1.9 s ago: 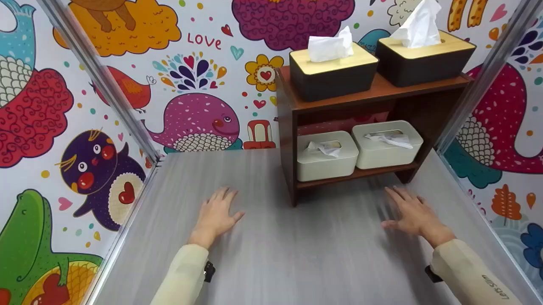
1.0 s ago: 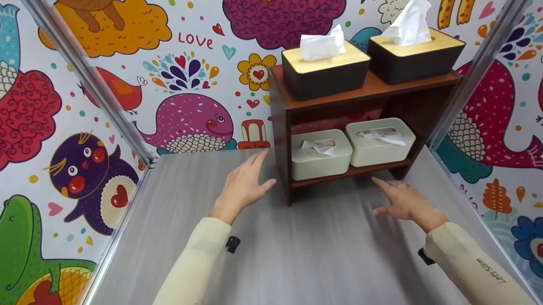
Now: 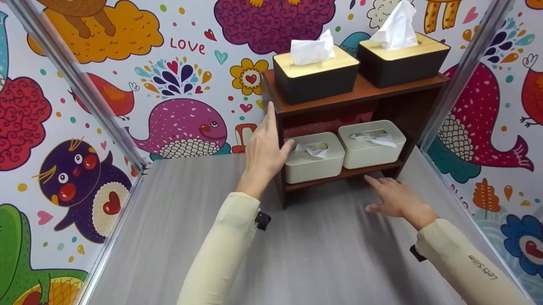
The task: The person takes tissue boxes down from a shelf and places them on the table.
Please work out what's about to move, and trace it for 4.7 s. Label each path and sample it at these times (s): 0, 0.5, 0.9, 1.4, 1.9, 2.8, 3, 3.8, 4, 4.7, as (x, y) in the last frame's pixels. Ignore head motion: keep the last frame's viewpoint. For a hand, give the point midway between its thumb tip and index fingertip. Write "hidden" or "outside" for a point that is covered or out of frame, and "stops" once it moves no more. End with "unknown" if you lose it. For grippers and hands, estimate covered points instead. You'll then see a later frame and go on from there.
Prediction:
brown wooden shelf: (349, 129) (349, 129) (348, 129) (348, 129) (346, 131) (330, 133) (330, 133) (316, 137) (311, 137) (286, 136)
black tissue box with wooden lid: (402, 59) (402, 59) (402, 59) (402, 59) (402, 59) (386, 67) (385, 68) (371, 73) (365, 74) (334, 75)
black tissue box with wooden lid: (316, 74) (316, 74) (316, 74) (316, 74) (316, 74) (292, 77) (290, 77) (273, 80) (266, 80) (235, 82)
left hand: (282, 125) (280, 120) (279, 119) (279, 119) (275, 119) (253, 120) (251, 121) (233, 122) (226, 123) (200, 124)
right hand: (365, 196) (365, 196) (366, 194) (373, 191) (384, 189) (410, 169) (422, 147) (404, 111) (398, 111) (371, 112)

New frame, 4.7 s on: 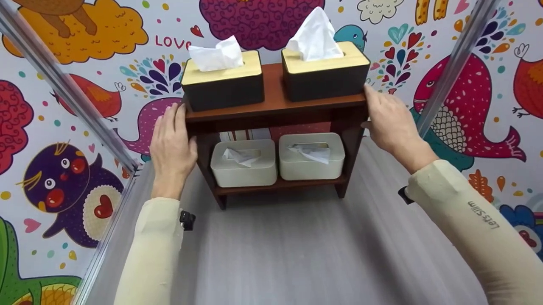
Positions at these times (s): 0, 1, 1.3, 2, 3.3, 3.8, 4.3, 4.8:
brown wooden shelf: (277, 134) (264, 134) stops
black tissue box with wooden lid: (324, 70) (306, 71) (306, 71) (307, 71) (305, 71) (300, 75) (297, 78) (297, 80)
black tissue box with wooden lid: (223, 80) (205, 82) stops
left hand: (188, 124) (175, 133) (171, 133) stops
right hand: (362, 107) (346, 108) (343, 109) (345, 80) (307, 56) (303, 69) (298, 71) (293, 80)

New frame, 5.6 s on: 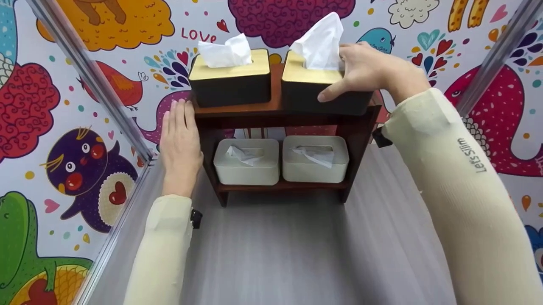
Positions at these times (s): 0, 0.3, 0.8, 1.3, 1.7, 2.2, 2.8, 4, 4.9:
black tissue box with wooden lid: (327, 83) (329, 84) (332, 93) (326, 103) (324, 111) (322, 125) (325, 147) (333, 186) (351, 208)
right hand: (323, 85) (325, 87) (324, 96) (319, 107) (318, 116) (319, 131) (322, 152) (332, 191) (349, 212)

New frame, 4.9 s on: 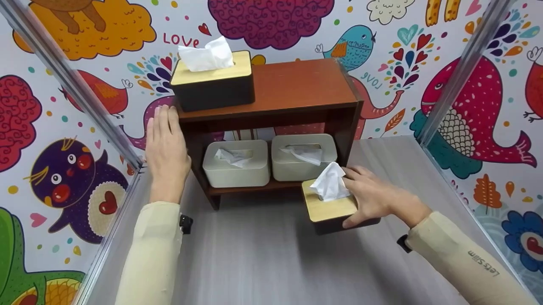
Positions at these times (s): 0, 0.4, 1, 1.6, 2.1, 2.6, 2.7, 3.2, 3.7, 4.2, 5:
black tissue box with wooden lid: (341, 204) (355, 208) (376, 211) (388, 213) (396, 212) (400, 213) stops
right hand: (339, 208) (352, 211) (372, 215) (387, 216) (395, 216) (400, 217) (401, 218) (403, 222) (403, 218) (405, 215) (407, 214)

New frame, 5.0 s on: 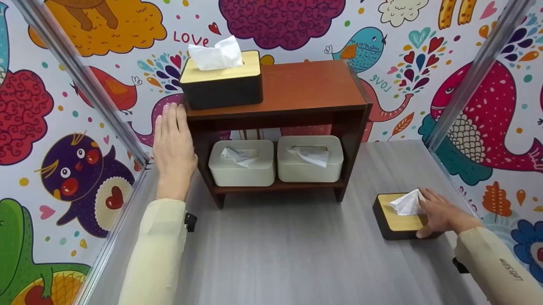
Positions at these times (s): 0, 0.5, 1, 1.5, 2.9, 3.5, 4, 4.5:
right hand: (413, 220) (415, 202) (388, 198) (362, 207) (294, 188) (272, 143) (264, 113) unknown

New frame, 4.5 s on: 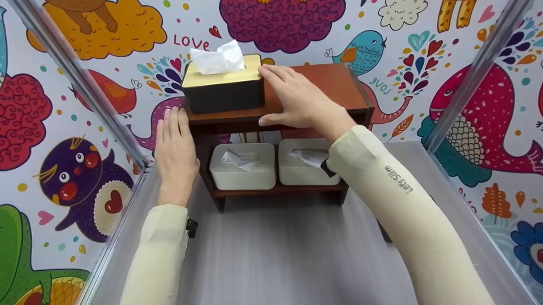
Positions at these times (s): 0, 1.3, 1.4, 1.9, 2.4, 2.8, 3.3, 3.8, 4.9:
black tissue box with wooden lid: (223, 83) (236, 89) (238, 89) (242, 90) (243, 91) (243, 91) (244, 93) (245, 94) (246, 99)

